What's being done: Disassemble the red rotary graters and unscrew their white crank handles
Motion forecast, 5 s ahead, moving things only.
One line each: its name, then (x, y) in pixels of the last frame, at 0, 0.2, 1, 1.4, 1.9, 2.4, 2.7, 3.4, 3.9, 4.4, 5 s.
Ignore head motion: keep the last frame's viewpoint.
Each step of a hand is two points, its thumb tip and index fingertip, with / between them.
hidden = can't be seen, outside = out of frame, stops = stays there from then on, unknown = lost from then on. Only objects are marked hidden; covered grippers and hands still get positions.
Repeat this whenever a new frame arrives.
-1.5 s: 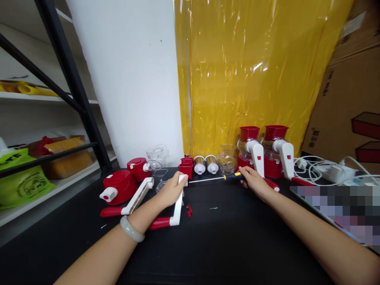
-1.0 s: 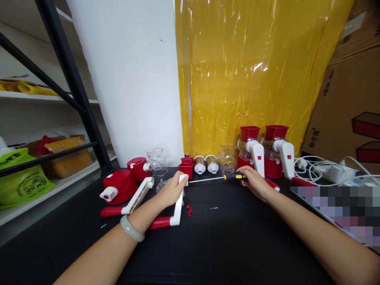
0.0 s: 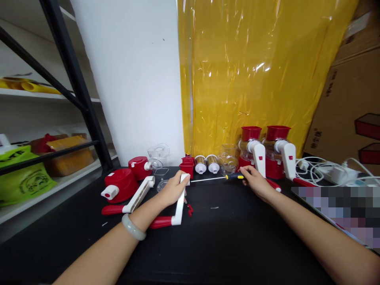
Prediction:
long black and yellow screwdriver: (220, 177) (220, 178) (223, 175) (224, 171) (224, 169) (224, 172) stops
left hand: (170, 179)/(167, 184) (169, 179)/(166, 184) (165, 177)/(164, 182) (159, 170)/(161, 176) (162, 173)/(162, 177) (167, 175)/(165, 176) (168, 176)/(166, 176) stops
right hand: (218, 171)/(220, 176) (218, 171)/(220, 176) (222, 168)/(224, 172) (226, 165)/(227, 170) stops

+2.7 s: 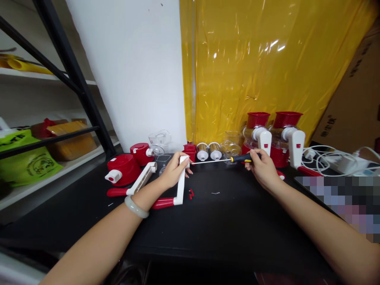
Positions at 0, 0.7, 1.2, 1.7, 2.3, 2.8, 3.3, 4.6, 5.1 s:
white crank handle with red grip: (180, 188) (179, 188) (179, 189) (179, 189) (179, 189) (179, 189) (169, 178) (166, 174) (167, 175)
long black and yellow screwdriver: (226, 160) (226, 160) (225, 159) (225, 159) (225, 159) (226, 160) (229, 163) (195, 213) (190, 217)
left hand: (168, 161)/(167, 161) (167, 161)/(168, 160) (168, 161)/(169, 160) (168, 161)/(168, 160) (168, 162)/(169, 161) (168, 162)/(169, 161) (150, 143)/(158, 144) (148, 147)/(154, 148) (148, 146)/(155, 147)
right hand: (229, 152)/(230, 156) (230, 151)/(231, 156) (229, 152)/(231, 156) (230, 152)/(231, 156) (230, 152)/(231, 156) (230, 152)/(230, 156) (229, 153)/(229, 155) (166, 172)/(156, 168) (165, 174)/(158, 173)

